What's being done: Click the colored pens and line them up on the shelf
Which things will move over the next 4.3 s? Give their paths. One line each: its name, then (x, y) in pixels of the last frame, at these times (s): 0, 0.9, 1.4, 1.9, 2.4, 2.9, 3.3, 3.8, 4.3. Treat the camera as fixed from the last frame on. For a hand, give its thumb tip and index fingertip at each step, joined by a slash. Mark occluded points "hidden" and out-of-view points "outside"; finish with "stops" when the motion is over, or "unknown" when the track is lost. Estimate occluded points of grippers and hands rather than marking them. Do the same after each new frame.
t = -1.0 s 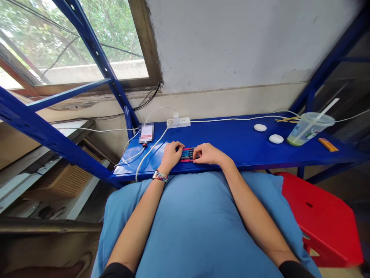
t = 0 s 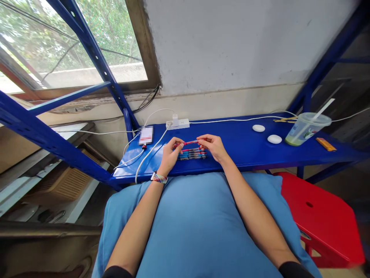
left hand: (184, 144)/(184, 145) (182, 140)/(182, 142) (179, 139)/(178, 139) (179, 141)/(178, 139) (181, 141)/(179, 139) (184, 142)/(184, 140) (182, 141)/(183, 137) (186, 143)/(186, 142) (184, 141)/(181, 138)
right hand: (198, 141)/(197, 139) (200, 138)/(200, 137) (207, 135)/(206, 134) (209, 135)/(210, 133) (209, 137)/(208, 134) (202, 140)/(202, 138) (201, 140)/(201, 138) (202, 140)/(201, 138) (208, 134)/(202, 133)

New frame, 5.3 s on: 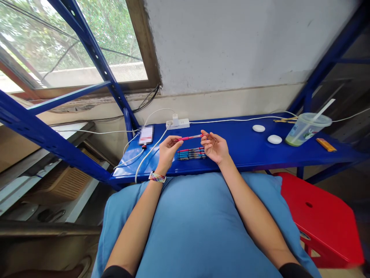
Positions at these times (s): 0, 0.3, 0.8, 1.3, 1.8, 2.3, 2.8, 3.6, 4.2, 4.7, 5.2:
pink pen: (193, 137) (193, 137) (193, 137) (193, 137) (193, 137) (193, 137) (191, 138) (191, 148) (191, 152) stops
black pen: (192, 158) (192, 158) (192, 158) (192, 158) (192, 158) (192, 158) (192, 158) (192, 158) (192, 158) (192, 158) (189, 165)
left hand: (184, 141)/(182, 139) (184, 141)/(182, 139) (185, 142)/(182, 139) (185, 142)/(183, 140) (185, 142)/(182, 140) (185, 142)/(182, 140) (183, 142)/(181, 140) (182, 147)/(183, 146) (181, 140)/(184, 139) (179, 143)/(184, 144) (179, 145)/(182, 147)
right hand: (208, 134)/(203, 132) (209, 134)/(203, 132) (207, 135)/(205, 131) (207, 136)/(205, 131) (207, 135)/(204, 129) (207, 133)/(206, 131) (203, 137)/(201, 135) (203, 145)/(198, 146) (200, 142)/(195, 139) (199, 147)/(195, 147) (193, 164)/(193, 163)

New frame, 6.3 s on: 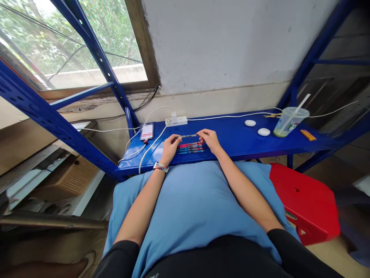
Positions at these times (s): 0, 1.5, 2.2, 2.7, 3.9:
left hand: (182, 138)/(183, 139) (181, 137)/(183, 139) (182, 134)/(182, 141) (180, 134)/(180, 139) (177, 133)/(176, 130)
right hand: (197, 133)/(197, 136) (193, 134)/(196, 134) (198, 132)/(200, 132) (198, 131)/(200, 130) (203, 128)/(204, 128)

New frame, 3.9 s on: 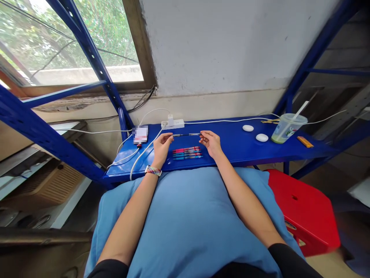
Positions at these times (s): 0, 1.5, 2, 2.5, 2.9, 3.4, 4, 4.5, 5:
left hand: (173, 137)/(173, 134) (178, 139)/(177, 135) (175, 136)/(177, 141) (178, 139)/(179, 137) stops
right hand: (201, 133)/(202, 132) (195, 135)/(196, 135) (195, 135)/(196, 135) (195, 135)/(197, 135) (195, 134)/(196, 134) (198, 132)/(196, 131) (200, 133)/(194, 128) stops

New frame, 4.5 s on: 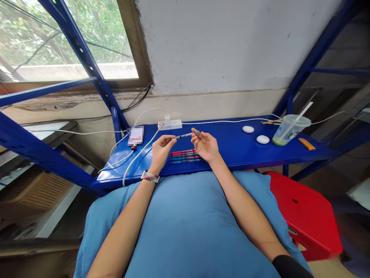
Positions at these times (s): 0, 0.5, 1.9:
right hand: (198, 134)/(194, 129) (198, 133)/(195, 130) (193, 141)/(191, 142)

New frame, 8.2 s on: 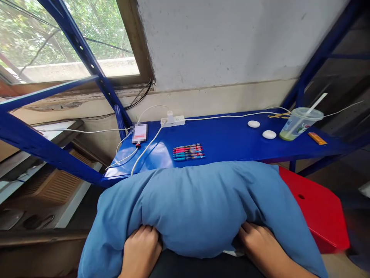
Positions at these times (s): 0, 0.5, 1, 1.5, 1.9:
blue pillow: (198, 210) (194, 222) stops

